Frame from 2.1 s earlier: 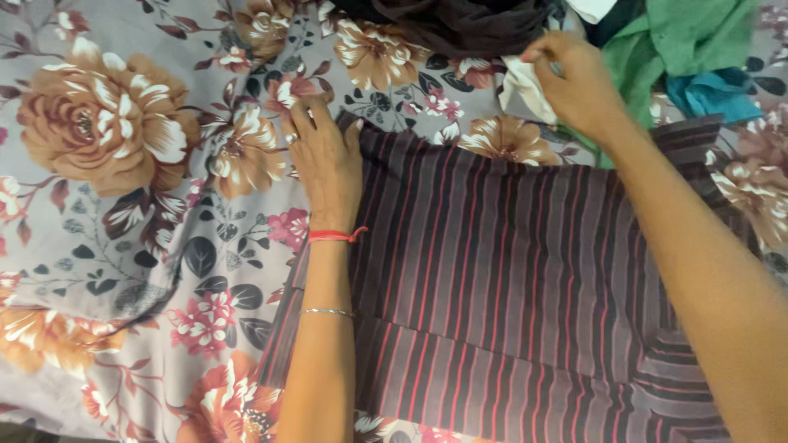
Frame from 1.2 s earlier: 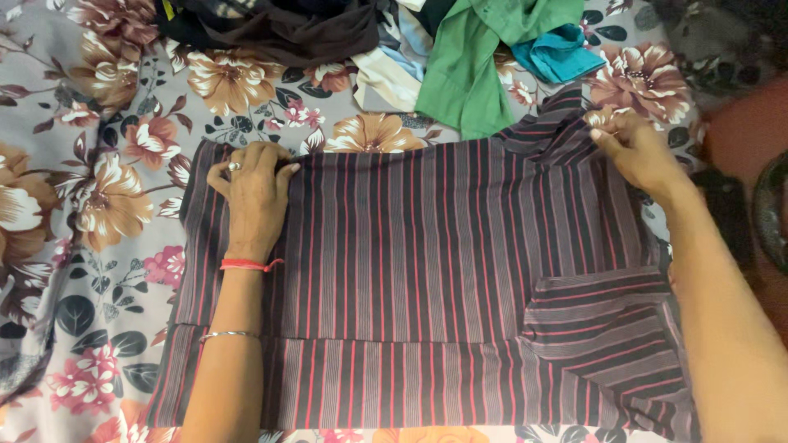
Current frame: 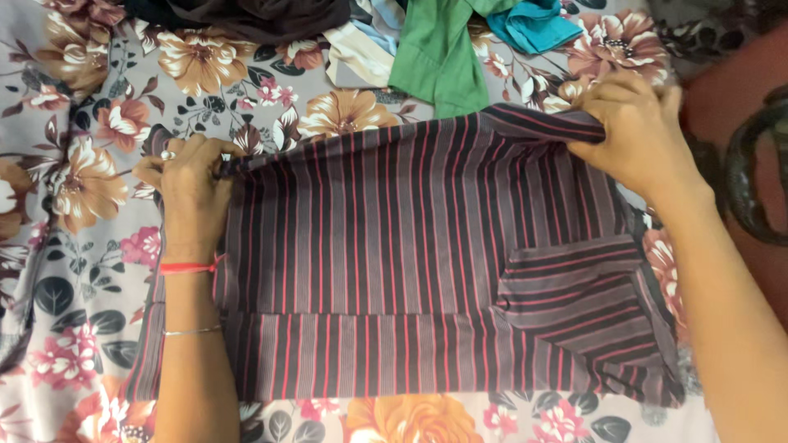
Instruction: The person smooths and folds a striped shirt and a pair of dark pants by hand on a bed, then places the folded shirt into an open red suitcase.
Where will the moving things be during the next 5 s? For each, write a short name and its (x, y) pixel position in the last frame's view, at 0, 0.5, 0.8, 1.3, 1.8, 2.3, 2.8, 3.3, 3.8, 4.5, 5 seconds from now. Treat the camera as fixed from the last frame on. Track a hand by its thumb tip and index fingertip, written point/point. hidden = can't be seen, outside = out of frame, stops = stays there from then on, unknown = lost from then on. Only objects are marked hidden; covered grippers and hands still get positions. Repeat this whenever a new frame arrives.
dark striped shirt: (406, 265) (424, 295) (412, 295) (409, 286) (396, 299) (400, 307) (401, 306) (407, 291) stops
left hand: (228, 176)/(239, 162) (243, 255)/(243, 234) (224, 197)/(197, 208) (183, 188)/(163, 181) (376, 229)/(364, 208) (416, 275)/(417, 247) (386, 276)/(392, 266) (192, 201)/(143, 198) (273, 201)/(226, 160) (373, 234)/(335, 179) (391, 247)/(367, 194)
right hand: (573, 150)/(582, 110) (601, 265)/(607, 232) (612, 246)/(625, 245) (619, 171)/(625, 178) (547, 273)/(551, 237) (525, 321)/(532, 260) (534, 325)/(539, 305) (473, 228)/(464, 218) (529, 201)/(512, 193) (486, 228)/(509, 184) (553, 219)/(579, 183)

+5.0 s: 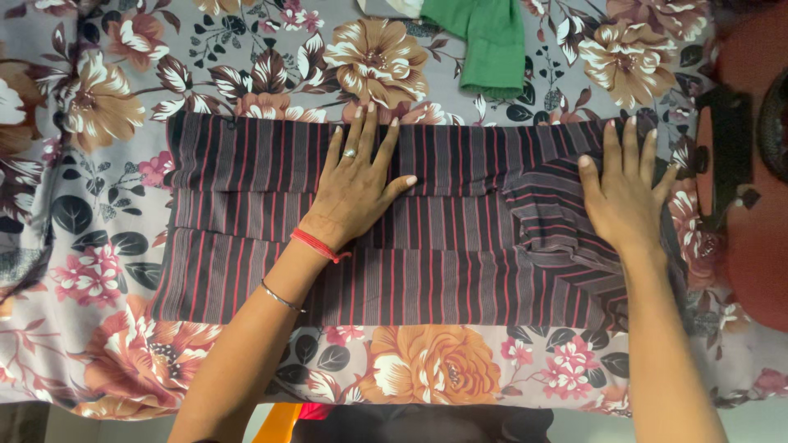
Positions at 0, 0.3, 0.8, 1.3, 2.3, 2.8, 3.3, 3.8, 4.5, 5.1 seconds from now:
dark striped shirt: (419, 225) (424, 225) (423, 229) (430, 228) (495, 225) (510, 224) (502, 212) (475, 217) (482, 225) (452, 206)
left hand: (413, 179)/(392, 121) (411, 178)/(390, 121) (400, 175)/(386, 121) (217, 174)/(160, 156) (386, 190)/(368, 168) (366, 135)/(373, 110) (364, 142)/(368, 99) (378, 163)/(364, 114) (380, 172)/(368, 124) (381, 174)/(369, 129)
right hand: (583, 159)/(615, 124) (500, 183)/(528, 139) (432, 198)/(471, 153) (291, 244)/(304, 189) (414, 170)/(370, 169) (406, 175)/(386, 173) (408, 179)/(393, 177) (414, 191)/(417, 157) (431, 188)/(454, 152) (402, 266)/(451, 209)

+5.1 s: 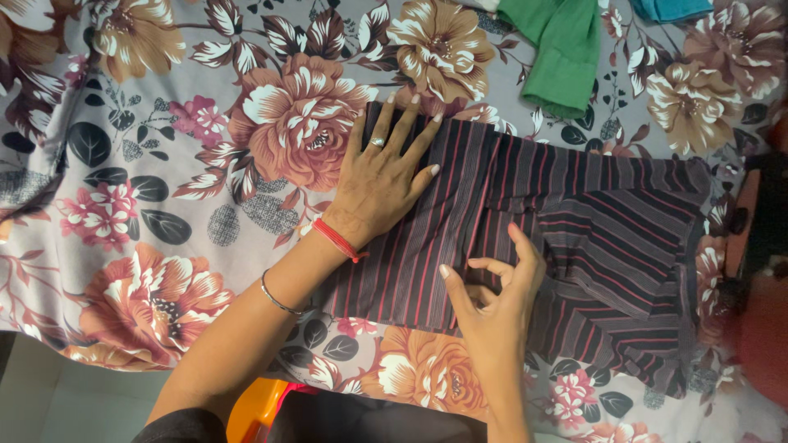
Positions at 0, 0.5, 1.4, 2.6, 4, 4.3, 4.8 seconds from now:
dark striped shirt: (511, 221) (511, 228) (530, 240) (572, 234) (532, 242) (537, 242) (545, 241)
left hand: (436, 169)/(435, 117) (438, 168)/(437, 113) (469, 129)/(483, 131) (510, 187)/(543, 134) (418, 150)/(424, 118) (424, 157)/(426, 115) (440, 183)/(442, 125)
right hand: (443, 274)/(511, 225) (456, 284)/(507, 239) (435, 299)/(482, 251) (496, 288)/(535, 249) (336, 298)/(354, 232) (381, 287)/(379, 248) (452, 261)/(482, 211)

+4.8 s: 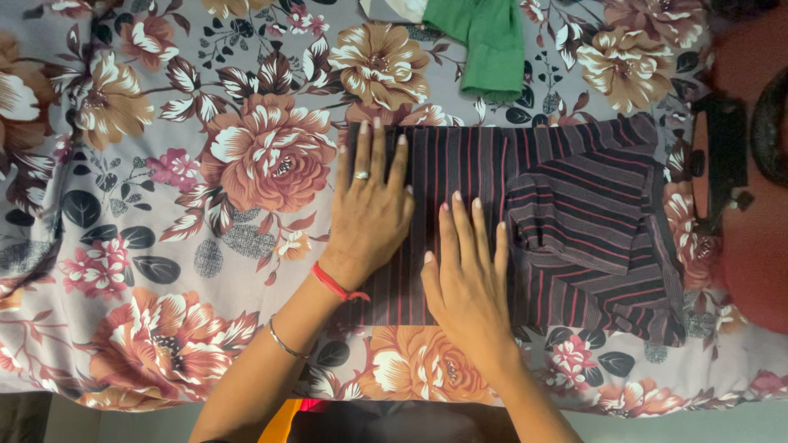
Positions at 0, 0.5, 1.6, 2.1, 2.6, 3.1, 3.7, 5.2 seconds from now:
dark striped shirt: (510, 225) (518, 229) (527, 230) (532, 229) (504, 227) (501, 230) (527, 228) (507, 220)
left hand: (407, 192)/(397, 140) (411, 179)/(385, 132) (393, 195)/(367, 144) (393, 187)/(390, 135) (402, 177)/(408, 111) (492, 186)/(479, 128) (516, 177)/(520, 113) (498, 188)/(495, 131)
right hand: (429, 259)/(447, 209) (437, 241)/(460, 195) (443, 217)/(470, 173) (443, 213)/(467, 168) (408, 203)/(426, 154) (480, 188)/(444, 186) (588, 184)/(557, 163) (486, 273)/(513, 215)

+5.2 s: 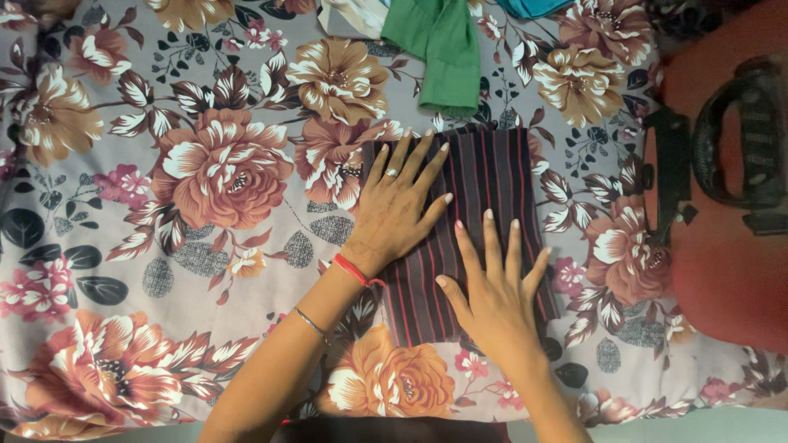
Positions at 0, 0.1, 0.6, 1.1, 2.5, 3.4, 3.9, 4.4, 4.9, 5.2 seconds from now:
dark striped shirt: (458, 228) (459, 228) (465, 226) (462, 231) (467, 231) (458, 233) (550, 235) (488, 237) (507, 221) (777, 157)
left hand: (449, 198)/(444, 144) (446, 197)/(442, 146) (442, 201)/(447, 156) (437, 197)/(440, 152) (438, 193)/(441, 149) (475, 163)/(449, 132) (474, 150)/(472, 116) (437, 197)/(422, 168) (461, 194)/(446, 158) (652, 132)/(638, 56)
right hand: (440, 280)/(464, 223) (442, 290)/(469, 232) (385, 314)/(424, 249) (464, 251)/(498, 209) (471, 250)/(512, 217) (497, 295)/(518, 303) (656, 253)/(671, 232) (548, 240)/(581, 249) (581, 225)/(609, 216) outside

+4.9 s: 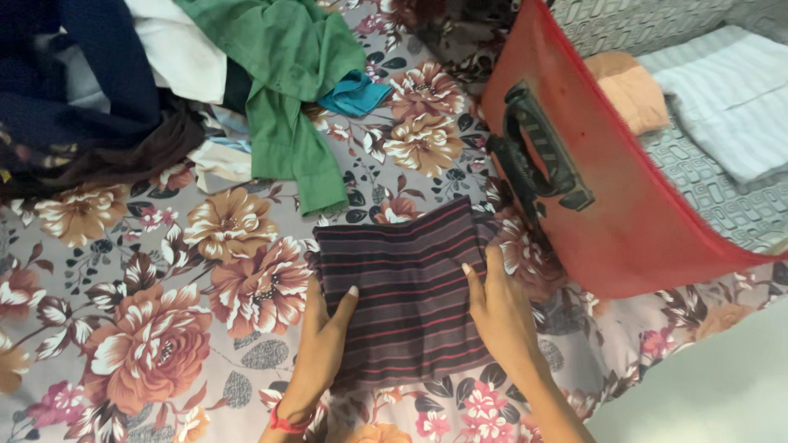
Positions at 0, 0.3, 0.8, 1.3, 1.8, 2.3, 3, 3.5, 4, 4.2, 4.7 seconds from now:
dark striped shirt: (404, 295) (478, 199) outside (704, 146) (657, 168) (655, 169) (777, 182) hidden hidden hidden hidden
left hand: (355, 292)/(339, 266) (403, 215)/(374, 171) (744, 14)/outside (657, 144)/(611, 114) (618, 184)/(619, 150) (609, 182)/(603, 177) (638, 158)/(661, 86) (341, 295)/(324, 247) (263, 293)/(236, 261) (240, 269)/(210, 245) (149, 188)/(110, 164)
right hand: (469, 269)/(486, 250) (580, 168)/(609, 139) outside (708, 106)/(709, 101) (694, 130)/(697, 133) (678, 137)/(679, 138) (643, 164)/(650, 97) (351, 284)/(339, 245) (279, 284)/(253, 256) (252, 266)/(230, 239) (235, 238)/(222, 220)

